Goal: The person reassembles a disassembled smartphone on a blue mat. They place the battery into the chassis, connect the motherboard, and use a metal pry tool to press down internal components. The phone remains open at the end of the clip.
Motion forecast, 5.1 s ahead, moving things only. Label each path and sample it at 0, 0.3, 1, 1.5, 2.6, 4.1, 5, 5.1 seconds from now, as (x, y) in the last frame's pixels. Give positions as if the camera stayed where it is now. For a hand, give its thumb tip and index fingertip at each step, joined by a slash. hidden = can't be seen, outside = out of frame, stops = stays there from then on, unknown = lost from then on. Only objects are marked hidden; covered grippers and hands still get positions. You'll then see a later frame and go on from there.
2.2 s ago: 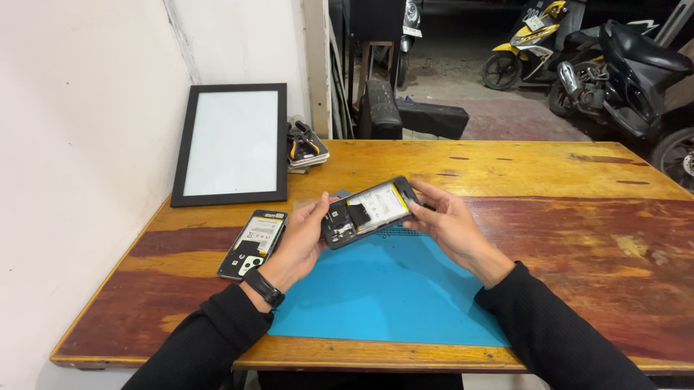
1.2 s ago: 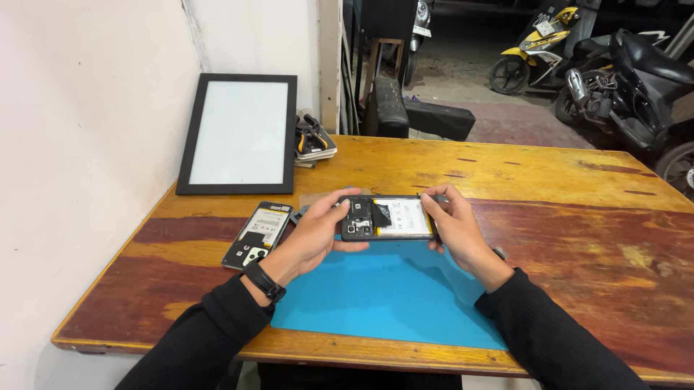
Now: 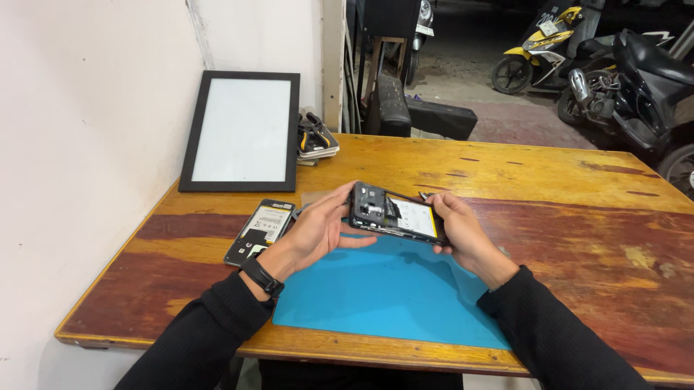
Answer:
open black smartphone with exposed battery: (396, 216) (397, 213) (395, 217) (390, 219) (386, 215) (385, 222) (381, 248) (377, 245)
left hand: (341, 188)/(364, 181) (343, 192)/(362, 181) (354, 209)/(364, 205) (343, 199)/(361, 196) (345, 201)/(362, 196) (348, 191)/(359, 212) (376, 222)/(375, 225) (371, 218)/(370, 228)
right hand: (439, 193)/(426, 204) (440, 190)/(426, 201) (440, 190)/(426, 200) (434, 194)/(418, 203) (431, 198)/(418, 203) (429, 196)/(411, 214) (397, 236)/(396, 234) (395, 258)/(396, 220)

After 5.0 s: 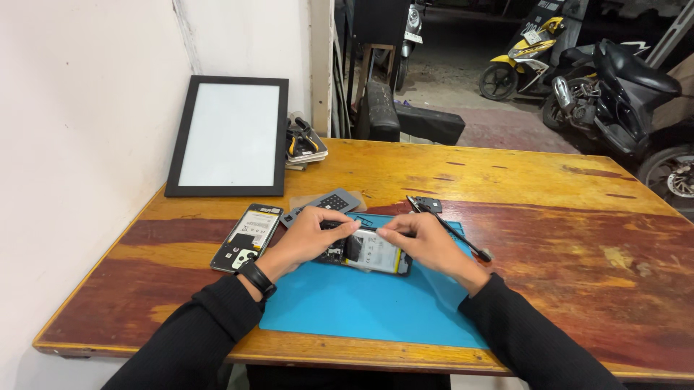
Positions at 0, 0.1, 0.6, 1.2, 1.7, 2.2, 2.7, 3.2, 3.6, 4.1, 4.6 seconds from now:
open black smartphone with exposed battery: (365, 250) (361, 248) (366, 225) (363, 240) (361, 245) (363, 249) (357, 241) (358, 240) (356, 237) (371, 220) (367, 232)
left hand: (359, 224)/(359, 228) (355, 221)/(355, 231) (338, 196)/(356, 198) (350, 227)/(351, 218) (350, 237)/(348, 226) (356, 242)/(353, 235) (329, 226)/(328, 219) (327, 240)/(325, 224) (325, 245)/(311, 229) (346, 228)/(343, 224) (336, 249)/(333, 227)
right hand: (382, 238)/(380, 237) (379, 260)/(380, 223) (388, 229)/(385, 214) (381, 233)/(374, 228) (386, 241)/(380, 232) (384, 248)/(379, 239) (391, 239)/(389, 229) (391, 253)/(398, 246) (388, 249)/(396, 242) (394, 233)/(398, 219) (393, 234)/(398, 220)

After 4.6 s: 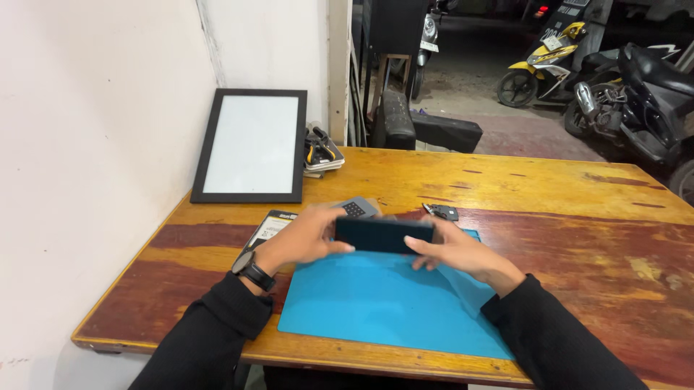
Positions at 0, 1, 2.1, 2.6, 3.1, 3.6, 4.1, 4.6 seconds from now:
open black smartphone with exposed battery: (384, 235) (374, 281) (376, 289) (380, 290) (384, 292) (380, 291) (374, 287) (374, 287)
thin black cleaning brush: (473, 240) (473, 240) (473, 240) (473, 240) (473, 240) (467, 240) (468, 227) (403, 214)
left hand: (354, 252)/(351, 230) (339, 323)/(360, 252) (341, 315)/(356, 265) (342, 313)/(355, 268) (341, 318)/(382, 288) (372, 314)/(368, 287) (386, 241)/(370, 245) (395, 232)/(395, 208)
right hand: (410, 238)/(415, 225) (393, 322)/(389, 263) (400, 323)/(387, 269) (420, 320)/(400, 273) (420, 309)/(409, 292) (450, 228)/(458, 224) (469, 227)/(478, 213) (446, 209)/(436, 207)

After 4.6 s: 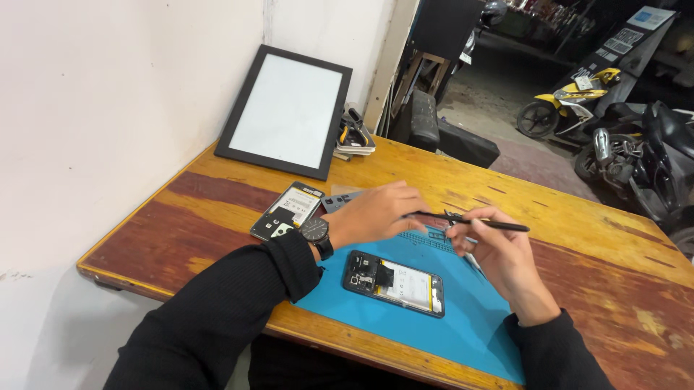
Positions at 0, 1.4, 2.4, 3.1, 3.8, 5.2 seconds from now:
thin black cleaning brush: (473, 221) (437, 266) (487, 302) (429, 286) (425, 267) (409, 260)
left hand: (430, 235)/(433, 211) (383, 307)/(414, 206) (403, 303)/(409, 233) (378, 285)/(399, 225) (372, 276)/(397, 219) (363, 264)/(387, 205)
right hand: (482, 223)/(470, 220) (447, 272)/(471, 287) (482, 290)/(493, 300) (441, 282)/(459, 295) (432, 269)/(455, 283) (407, 266)/(424, 273)

